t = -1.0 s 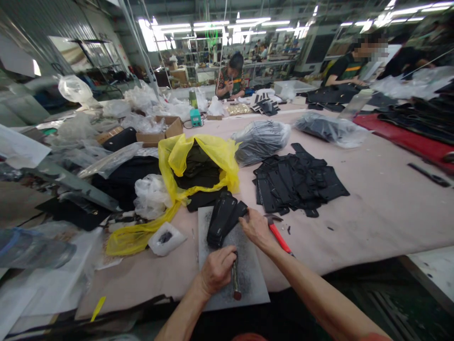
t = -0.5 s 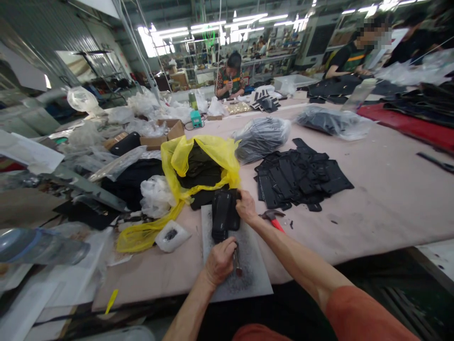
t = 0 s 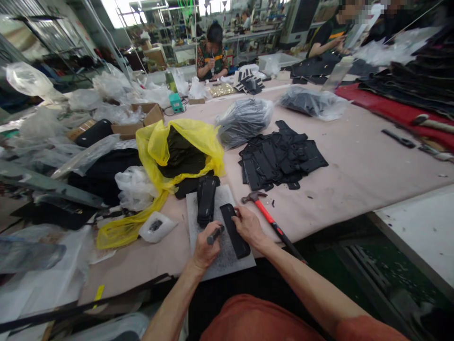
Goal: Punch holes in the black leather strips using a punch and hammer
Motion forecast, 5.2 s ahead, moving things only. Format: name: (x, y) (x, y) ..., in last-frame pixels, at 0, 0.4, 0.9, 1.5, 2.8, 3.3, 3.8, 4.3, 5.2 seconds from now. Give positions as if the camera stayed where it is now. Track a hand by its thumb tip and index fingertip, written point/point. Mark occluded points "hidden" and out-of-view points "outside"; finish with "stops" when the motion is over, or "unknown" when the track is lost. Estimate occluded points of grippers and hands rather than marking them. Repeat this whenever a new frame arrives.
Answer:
metal hole punch: (215, 235) (214, 210) (224, 216) (191, 214) (113, 326) (127, 322) (133, 318) (133, 322) (131, 322)
black leather strip: (235, 230) (237, 241) (239, 245) (235, 242) stops
thin metal pin: hidden hidden hidden hidden hidden (177, 246) (127, 311) (123, 326) (136, 311)
left hand: (218, 234)/(223, 229) (224, 214)/(226, 212) (232, 218)/(234, 214) (204, 213)/(205, 216) (108, 322)/(110, 320) (121, 321)/(121, 322) (129, 317)/(129, 314) (130, 317)/(130, 315) (125, 320)/(126, 322)
right hand: (236, 217)/(233, 210) (241, 228)/(239, 219) (243, 228)/(241, 218) (249, 212)/(247, 205) (176, 234)/(178, 232) (179, 240)/(181, 232) (126, 316)/(126, 315) (129, 327)/(122, 335) (134, 318)/(138, 316)

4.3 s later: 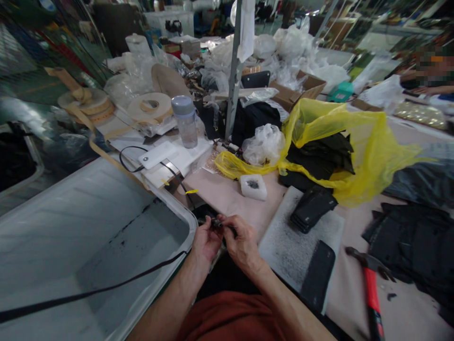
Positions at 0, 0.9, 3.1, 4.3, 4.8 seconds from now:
metal hole punch: (213, 223) (213, 222) hidden (296, 151) (283, 156)
thin metal pin: (228, 224) (235, 224) (268, 210) (267, 204) (267, 204)
right hand: (228, 228)/(223, 227) (230, 226)/(229, 227) (270, 204)/(271, 203) (301, 131)/(299, 154) (273, 149)/(273, 165)

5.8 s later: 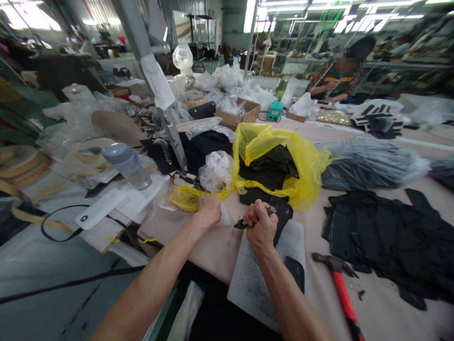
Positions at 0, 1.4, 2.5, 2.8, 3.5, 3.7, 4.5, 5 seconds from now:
metal hole punch: (255, 218) (269, 230) (216, 200) (211, 201) (224, 205) (224, 206) (223, 202) (229, 195)
white wax block: (223, 217) (217, 215) (213, 215) (211, 217) (213, 214) (213, 214) (214, 214) (217, 215)
left hand: (216, 210)/(218, 208) (203, 214)/(209, 216) (214, 226)/(204, 205) stops
right hand: (259, 200)/(261, 216) (276, 208)/(277, 225) (214, 184)/(216, 198) (210, 185)/(213, 200) (231, 190)/(230, 204) (232, 192)/(229, 206) (228, 188)/(228, 201) (223, 184)/(225, 198)

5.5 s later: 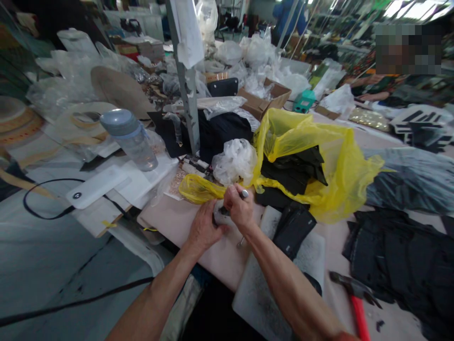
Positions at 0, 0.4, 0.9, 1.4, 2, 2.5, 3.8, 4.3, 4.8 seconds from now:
metal hole punch: (236, 201) (252, 199) (248, 200) (244, 202) (251, 205) (243, 201) outside (307, 290) (326, 274)
black leather strip: (314, 286) (314, 286) (314, 286) (314, 286) (314, 286) (314, 286) (314, 286) (320, 321) (316, 305)
white wax block: (222, 213) (228, 213) (228, 213) (227, 212) (227, 214) (225, 212) (231, 208) stops
left hand: (226, 224)/(219, 201) (226, 224)/(219, 200) (226, 225)/(219, 200) (226, 226)/(219, 201) (226, 226)/(220, 202) (225, 224)/(219, 201) outside (332, 325)/(306, 296) (348, 303)/(330, 283)
right hand: (236, 186)/(237, 200) (242, 185)/(241, 200) (241, 185)/(242, 199) (240, 187)/(243, 201) (241, 190)/(243, 202) (242, 187)/(245, 199) outside/(355, 319) outside/(340, 316) (305, 320)/(338, 301)

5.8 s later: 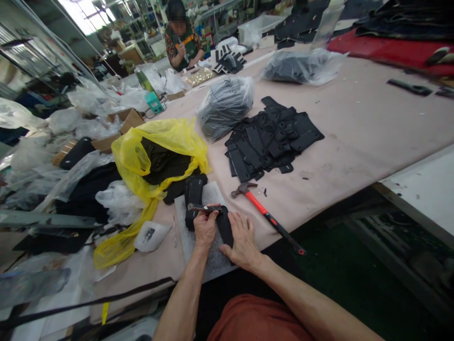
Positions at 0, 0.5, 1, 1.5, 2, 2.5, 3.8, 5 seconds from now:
metal hole punch: (204, 208) (208, 209) (218, 207) (217, 207) (217, 205) (221, 202) (218, 203) (200, 210)
black leather strip: (226, 229) (228, 233) (231, 237) stops
red-handled claw hammer: (266, 214) (266, 214) (266, 214) (262, 222) (272, 202) (291, 160) (267, 202) (268, 208)

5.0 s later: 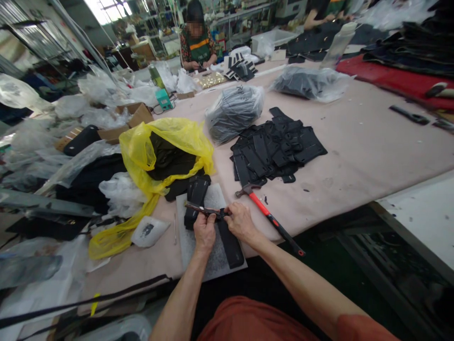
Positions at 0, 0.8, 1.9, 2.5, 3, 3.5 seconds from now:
right hand: (227, 216)/(226, 213) (231, 223)/(230, 224) (231, 225)/(231, 218) (233, 227)/(229, 221) (230, 227)/(226, 222) (229, 227)/(228, 228)

